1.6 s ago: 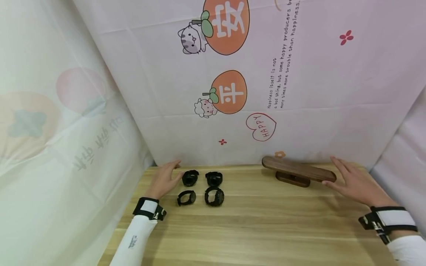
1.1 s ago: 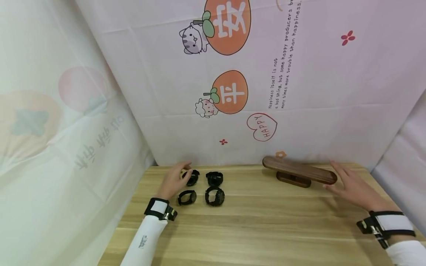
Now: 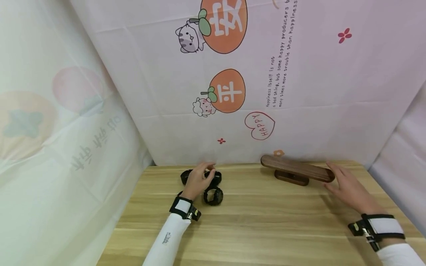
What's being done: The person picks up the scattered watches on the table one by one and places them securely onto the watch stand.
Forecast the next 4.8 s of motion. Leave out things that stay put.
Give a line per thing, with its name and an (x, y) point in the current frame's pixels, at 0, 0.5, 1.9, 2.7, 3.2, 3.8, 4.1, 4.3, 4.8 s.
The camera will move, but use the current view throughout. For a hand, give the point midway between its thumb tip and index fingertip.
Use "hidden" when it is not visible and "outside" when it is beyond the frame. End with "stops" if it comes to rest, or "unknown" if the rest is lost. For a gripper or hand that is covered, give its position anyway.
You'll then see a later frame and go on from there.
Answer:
left hand: (220, 167) (227, 165) (256, 165) (266, 163) stops

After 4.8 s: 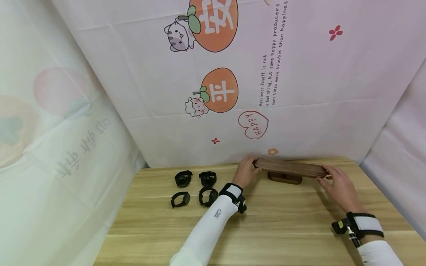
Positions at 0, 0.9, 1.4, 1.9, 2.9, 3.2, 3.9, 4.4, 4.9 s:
wooden watch stand: (288, 169) (280, 170) (273, 172) (267, 173) (257, 176) (254, 176) (250, 177) stops
left hand: (263, 163) (255, 166) (249, 169) (243, 171) (233, 174) (231, 175) (226, 177) stops
right hand: (324, 172) (314, 172) (307, 173) (300, 173) (290, 175) (287, 175) (283, 175) stops

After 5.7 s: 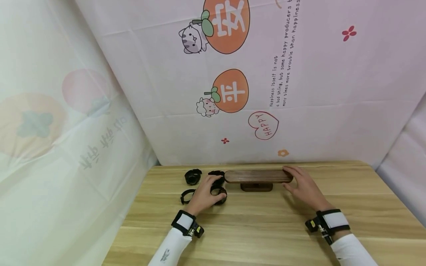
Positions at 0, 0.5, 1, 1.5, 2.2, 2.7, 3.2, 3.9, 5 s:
chunky black digital watch: (219, 195) (219, 195) (218, 196) (219, 195) (218, 195) (216, 192) (215, 190) (214, 187) (214, 180)
left hand: (227, 185) (227, 192) (226, 195) (227, 194) (226, 194) (225, 191) (223, 189) (221, 186) (220, 180)

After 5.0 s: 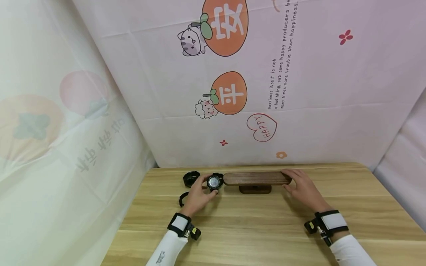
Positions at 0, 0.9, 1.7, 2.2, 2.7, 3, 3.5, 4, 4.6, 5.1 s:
chunky black digital watch: (214, 183) (216, 179) (218, 178) (221, 178) (223, 178) (223, 178) (224, 178) (225, 178) (229, 178) (231, 177)
left hand: (219, 182) (221, 179) (224, 178) (227, 177) (228, 178) (229, 177) (229, 178) (230, 178) (234, 177) (237, 177)

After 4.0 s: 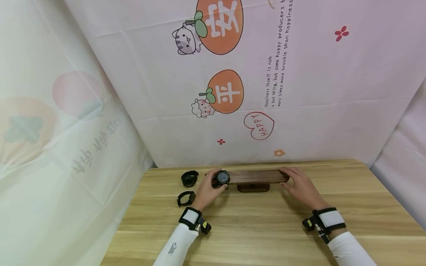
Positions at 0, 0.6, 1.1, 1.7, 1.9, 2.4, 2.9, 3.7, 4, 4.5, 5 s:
chunky black digital watch: (223, 177) (226, 177) (229, 177) (230, 176) (231, 176) (233, 177) (234, 177) (237, 176) (239, 176) stops
left hand: (228, 177) (232, 176) (235, 176) (236, 177) (237, 176) (239, 176) (239, 176) (243, 176) (244, 176) stops

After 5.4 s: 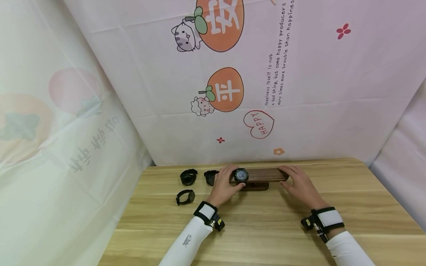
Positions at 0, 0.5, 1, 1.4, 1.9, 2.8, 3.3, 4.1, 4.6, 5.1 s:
left hand: (247, 175) (248, 175) (249, 175) (250, 175) (251, 175) (253, 174) (253, 175) (251, 175) (243, 177) (230, 181)

